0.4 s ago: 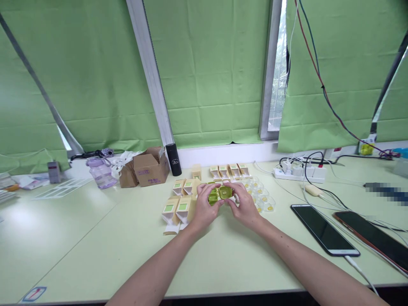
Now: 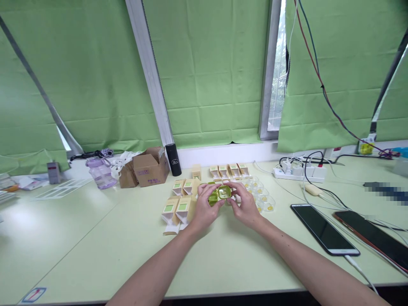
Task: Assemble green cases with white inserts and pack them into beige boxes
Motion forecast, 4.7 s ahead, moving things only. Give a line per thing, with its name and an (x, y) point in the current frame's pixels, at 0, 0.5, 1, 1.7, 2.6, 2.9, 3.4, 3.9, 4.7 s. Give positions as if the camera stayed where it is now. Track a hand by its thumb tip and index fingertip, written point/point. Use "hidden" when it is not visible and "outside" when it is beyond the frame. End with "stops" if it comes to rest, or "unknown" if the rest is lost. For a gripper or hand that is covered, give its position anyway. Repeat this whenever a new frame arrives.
green plastic case lid: (224, 192) (224, 194) (224, 195) (225, 196) (224, 194) (224, 194) (224, 194) (218, 190) (210, 185)
left hand: (223, 200)/(223, 185) (223, 200)/(223, 187) (222, 200)/(226, 188) (223, 201)/(227, 189) (221, 200)/(224, 188) (221, 200)/(224, 187) (221, 199)/(224, 187) (216, 195)/(217, 184) (211, 189)/(206, 180)
right hand: (230, 198)/(224, 185) (230, 197)/(223, 191) (231, 197)/(222, 195) (232, 195)/(226, 197) (232, 194)/(227, 197) (232, 194)/(227, 197) (231, 195)/(227, 198) (231, 195)/(227, 197) (222, 196)/(221, 199)

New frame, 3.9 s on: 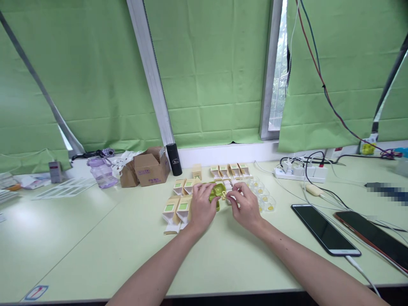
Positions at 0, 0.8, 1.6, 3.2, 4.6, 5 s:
green plastic case lid: (219, 190) (210, 184) (208, 183) (203, 208) stops
left hand: (217, 195)/(217, 184) (211, 189)/(207, 179) (210, 186)/(205, 179) (201, 210)/(196, 219) (194, 194)/(196, 196) (197, 175)/(190, 170)
right hand: (232, 195)/(227, 197) (223, 196)/(221, 198) (229, 189)/(226, 192) (222, 219)/(224, 226) stops

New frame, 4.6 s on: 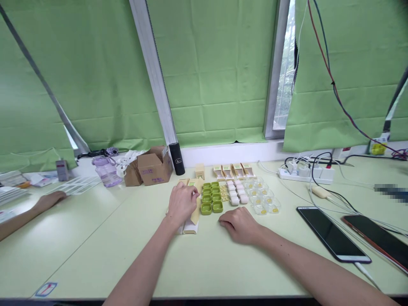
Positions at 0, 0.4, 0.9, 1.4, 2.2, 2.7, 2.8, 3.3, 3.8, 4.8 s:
beige box with green label: (200, 173) (200, 173) (199, 171) (213, 170) (231, 215) (233, 215) (233, 216) (232, 215) (231, 211) (224, 204)
left hand: (197, 194)/(199, 197) (200, 174)/(193, 170) (205, 171)/(196, 164) (215, 169)/(208, 162) (223, 216)/(225, 199) (227, 223)/(230, 202) (224, 220)/(228, 202) (232, 227)/(224, 208) (232, 214)/(224, 203) (219, 211)/(225, 202)
right hand: (225, 222)/(228, 230) (225, 222)/(228, 229) (226, 219)/(224, 222) (240, 192)/(234, 192) (240, 196)/(236, 199) (238, 195)/(233, 198) (239, 194)/(235, 197) (242, 191)/(237, 196) (244, 189)/(240, 190) (232, 212)/(231, 195)

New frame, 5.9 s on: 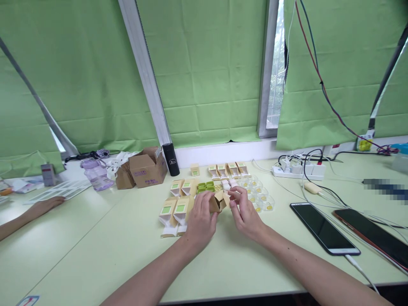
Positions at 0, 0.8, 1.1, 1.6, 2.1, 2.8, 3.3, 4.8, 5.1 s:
beige box with green label: (218, 202) (217, 200) (217, 200) (215, 200) (214, 200) (214, 202) (213, 204) (204, 192) (204, 187)
assembled clear case with green lid: hidden (215, 199) (216, 200) (216, 200) (216, 200) (217, 201) (221, 203) (229, 214) (230, 217)
left hand: (214, 209)/(215, 194) (214, 208)/(215, 190) (214, 208)/(213, 189) (215, 207)/(213, 189) (212, 208)/(213, 189) (215, 208)/(214, 191) (217, 211)/(219, 194) (203, 189)/(195, 182) (199, 188)/(198, 184)
right hand: (232, 202)/(229, 192) (240, 196)/(229, 190) (241, 197)/(228, 191) (231, 203)/(223, 201) (228, 209)/(224, 206) (228, 204)/(223, 199) (225, 201)/(225, 205) (231, 206)/(230, 208) (231, 210)/(229, 211)

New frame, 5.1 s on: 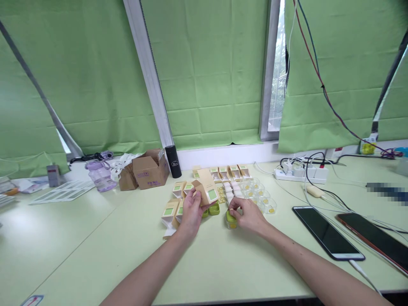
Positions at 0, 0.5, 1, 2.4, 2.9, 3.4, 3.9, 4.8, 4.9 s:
beige box with green label: (207, 189) (212, 189) (217, 185) (221, 185) (221, 186) (220, 187) (224, 184) stops
left hand: (201, 190)/(201, 186) (210, 189)/(212, 187) (209, 181)/(210, 182) (221, 197)/(216, 183) (220, 199)/(216, 184) (220, 204)/(217, 184) (215, 209)/(213, 184) (216, 194)/(214, 187) (214, 194)/(214, 186)
right hand: (233, 212)/(231, 213) (224, 194)/(221, 194) (222, 188)/(221, 187) (224, 192)/(223, 187) (223, 193)/(223, 189) (224, 192)/(223, 188) (228, 187)/(227, 190) (228, 187)/(228, 187) (228, 186)/(229, 187)

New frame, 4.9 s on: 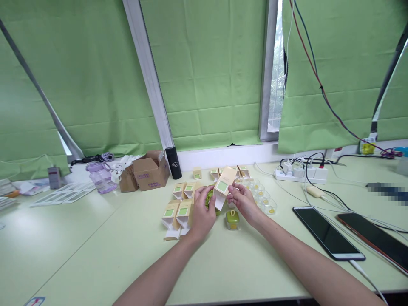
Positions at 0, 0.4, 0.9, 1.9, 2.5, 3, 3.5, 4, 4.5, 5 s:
beige box with green label: (224, 183) (221, 186) (221, 186) (223, 187) (224, 190) (225, 180) (233, 193) (227, 187) (201, 167) (203, 170)
left hand: (215, 195)/(215, 187) (212, 195)/(212, 186) (221, 201)/(214, 187) (213, 192)/(217, 191) (216, 193)/(217, 193) (215, 194)/(216, 190) (212, 201)/(226, 195) (212, 196)/(219, 188) (197, 170)/(198, 174) (204, 169)/(201, 172)
right hand: (229, 187)/(230, 187) (226, 188)/(229, 189) (228, 187)/(231, 187) (227, 189)/(231, 184) (226, 190)/(234, 184) (227, 188)/(234, 180) unknown

